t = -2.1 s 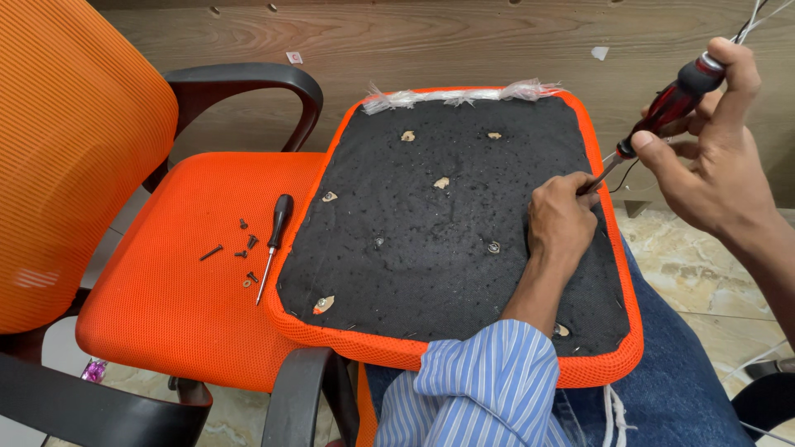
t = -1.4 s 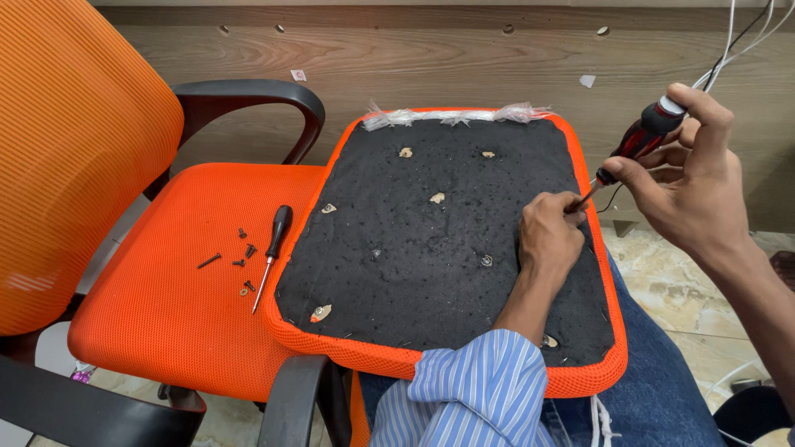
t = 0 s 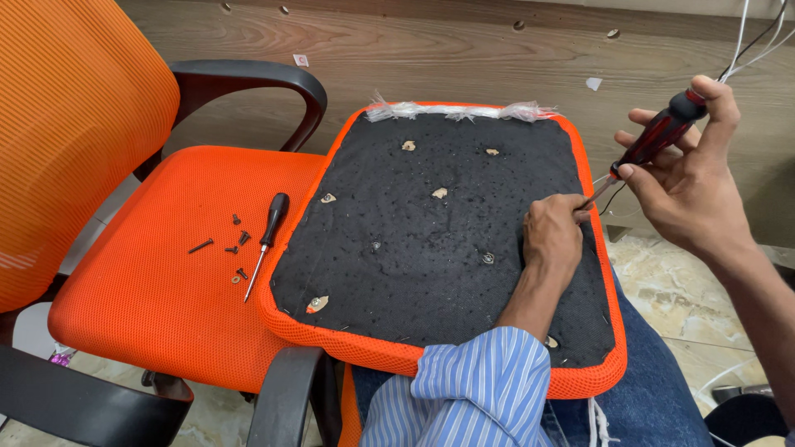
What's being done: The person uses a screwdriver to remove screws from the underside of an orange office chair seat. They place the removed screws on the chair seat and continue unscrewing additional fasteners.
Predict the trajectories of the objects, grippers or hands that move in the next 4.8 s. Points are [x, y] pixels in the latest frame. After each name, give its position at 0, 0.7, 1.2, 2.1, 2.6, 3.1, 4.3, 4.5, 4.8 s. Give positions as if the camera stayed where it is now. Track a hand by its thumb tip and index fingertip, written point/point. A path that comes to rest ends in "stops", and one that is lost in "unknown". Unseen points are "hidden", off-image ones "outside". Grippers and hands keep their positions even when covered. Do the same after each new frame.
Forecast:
large red and black screwdriver: [642, 149] [657, 145] [651, 147] [656, 159] [643, 160] [646, 155] [636, 160] [633, 155] [629, 152]
left hand: [576, 212]/[586, 203] [589, 213]/[588, 202] [584, 213]/[586, 204] [576, 219]/[589, 210] [596, 215]/[591, 204] [584, 214]/[594, 203] stops
right hand: [630, 166]/[685, 84] [649, 157]/[722, 81] [637, 160]/[703, 87] [630, 172]/[713, 96] [618, 179]/[693, 101] [640, 161]/[699, 93] [598, 187]/[618, 167] [598, 187]/[603, 157] [606, 191]/[599, 160]

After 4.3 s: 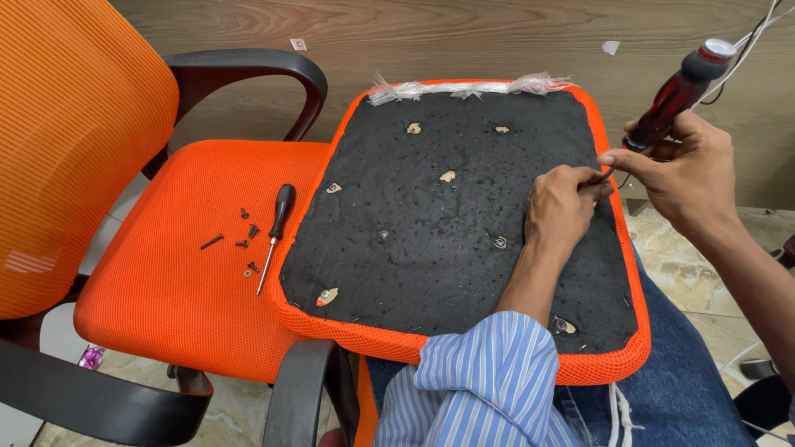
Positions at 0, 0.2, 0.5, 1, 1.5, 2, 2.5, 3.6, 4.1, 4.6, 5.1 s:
large red and black screwdriver: [651, 123] [647, 117] [643, 114] [632, 114] [660, 109] [658, 118] [643, 121] [667, 115] [654, 117] stops
left hand: [604, 187]/[604, 176] [593, 186]/[605, 178] [599, 188]/[600, 183] [597, 185]/[604, 177] [611, 187]/[607, 180] [594, 189]/[606, 176] [602, 189]/[603, 177] [599, 186]/[602, 183] [609, 198]/[601, 192] [604, 189]/[602, 188] [603, 194]/[601, 185]
right hand: [610, 155]/[631, 132] [610, 155]/[615, 122] [619, 158]/[611, 125] [607, 158]/[619, 129] [647, 132]/[660, 96] [632, 139]/[655, 84] [612, 154]/[630, 120] [630, 137]/[648, 101] [633, 139]/[646, 109] [636, 139]/[645, 90] [636, 135]/[650, 101]

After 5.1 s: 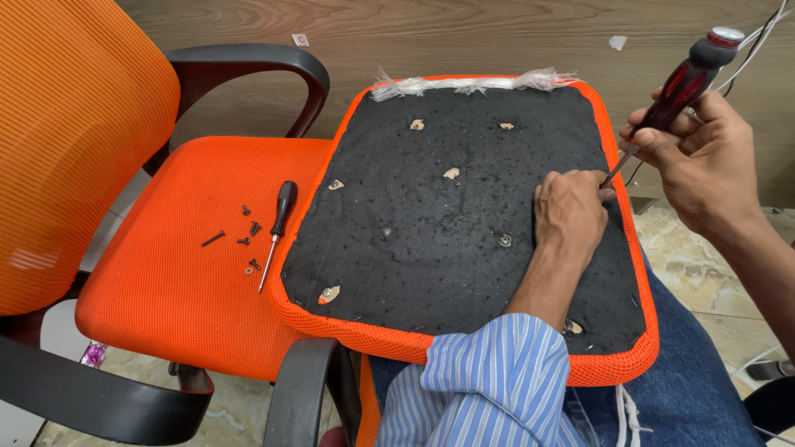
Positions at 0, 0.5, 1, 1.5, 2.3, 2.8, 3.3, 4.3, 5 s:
large red and black screwdriver: [660, 114] [668, 113] [665, 115] [639, 120] [657, 123] [656, 115] [683, 133] [686, 100] [699, 124]
left hand: [607, 193]/[604, 184] [602, 188]/[609, 185] [597, 193]/[608, 182] [604, 196]/[604, 184] [599, 187]/[609, 176] [597, 184]/[609, 174] [595, 189]/[615, 176] [614, 181]/[616, 171] [617, 193]/[619, 178]
right hand: [641, 134]/[655, 99] [648, 133]/[654, 92] [642, 134]/[666, 103] [633, 144]/[627, 112] [643, 136]/[663, 75] [635, 119]/[677, 82] [672, 117]/[694, 91] [677, 67]/[726, 70] [684, 110]/[663, 160]

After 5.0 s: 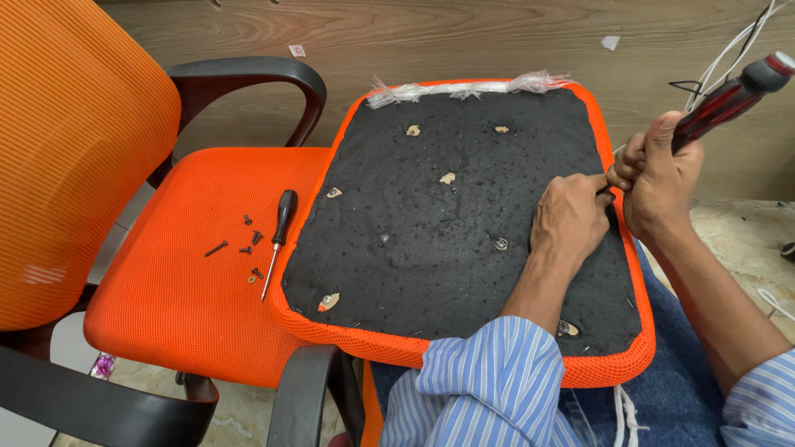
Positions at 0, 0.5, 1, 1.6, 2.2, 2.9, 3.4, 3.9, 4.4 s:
large red and black screwdriver: [689, 128] [688, 133] [703, 186] [634, 229] [645, 162] [631, 155] [606, 140] [597, 119] [563, 116]
orange seat cushion with black underside: [456, 226] [461, 228] [461, 238] [442, 244] [447, 244] [447, 244] [447, 244] [447, 244] [456, 247]
left hand: [610, 197]/[613, 182] [610, 201]/[615, 194] [620, 242]/[624, 233] [562, 285]/[556, 278] [554, 191]/[554, 168] [544, 202]/[536, 180] [544, 202]/[538, 190] [556, 213]/[543, 202] [564, 227]/[551, 213]
right hand: [673, 115]/[656, 163] [658, 112]/[651, 154] [674, 157]/[668, 193] [606, 209]/[609, 230] [613, 159]/[618, 156] [601, 150]/[611, 147] [575, 143]/[582, 138] [570, 122]/[569, 131] [543, 127]/[558, 116]

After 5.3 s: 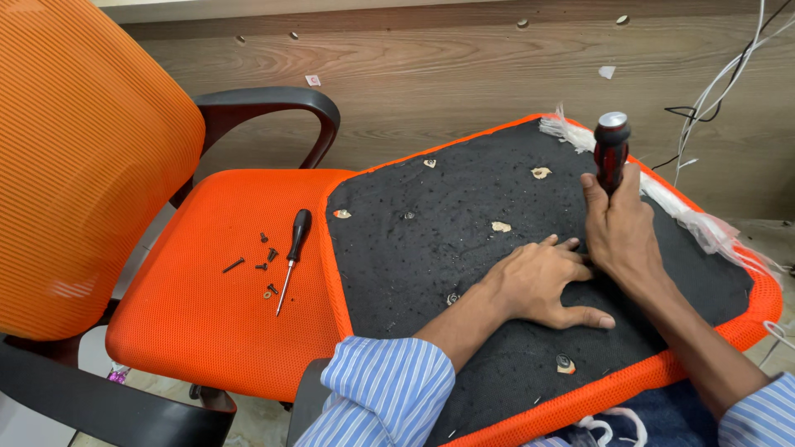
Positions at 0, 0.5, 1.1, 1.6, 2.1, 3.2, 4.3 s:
large red and black screwdriver: [610, 168] [615, 185] [605, 190] [602, 193] [588, 189] [539, 229] [328, 209]
orange seat cushion with black underside: [494, 274] [500, 273] [503, 273] [506, 268] [501, 249] [502, 245] [496, 236]
left hand: [604, 332]/[586, 284] [581, 305]/[577, 269] [501, 444]/[534, 333] outside/[523, 346] [400, 376]/[451, 302] [383, 283]/[350, 252] [256, 267]/[246, 251]
right hand: [589, 178]/[610, 179] [590, 188]/[617, 186] [581, 197]/[609, 195] [579, 198]/[609, 201] [565, 192]/[594, 199] [506, 228]/[511, 208] [342, 205]/[328, 203]

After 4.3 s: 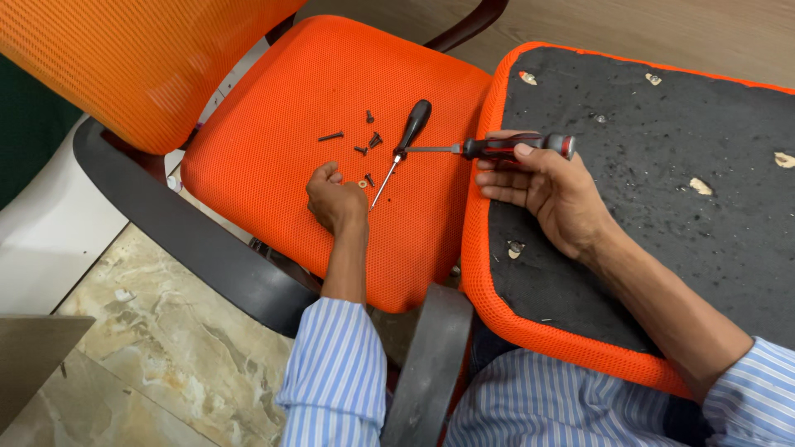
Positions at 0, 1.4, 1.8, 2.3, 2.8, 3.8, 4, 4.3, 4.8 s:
large red and black screwdriver: [499, 148] [409, 147] [400, 147] [391, 156] [410, 152] [572, 114] [659, 117] [749, 149] outside
long black screw: [330, 137] [330, 137] [337, 146] [318, 157] [368, 135] [460, 96] [544, 88] [658, 115] [736, 155]
left hand: [347, 187]/[336, 167] [373, 169]/[351, 146] [360, 168]/[317, 145] [349, 183]/[323, 164] [353, 171]/[350, 162] [459, 106]/[454, 101] [539, 101]/[531, 95] [644, 121]/[640, 108] [715, 162]/[709, 155]
right hand: [527, 147]/[496, 140] [416, 157]/[418, 139] [413, 151]/[410, 141] [408, 157]/[403, 144] [429, 156]/[421, 144] [613, 113]/[587, 121] [693, 118]/[671, 130] outside/[770, 157] outside

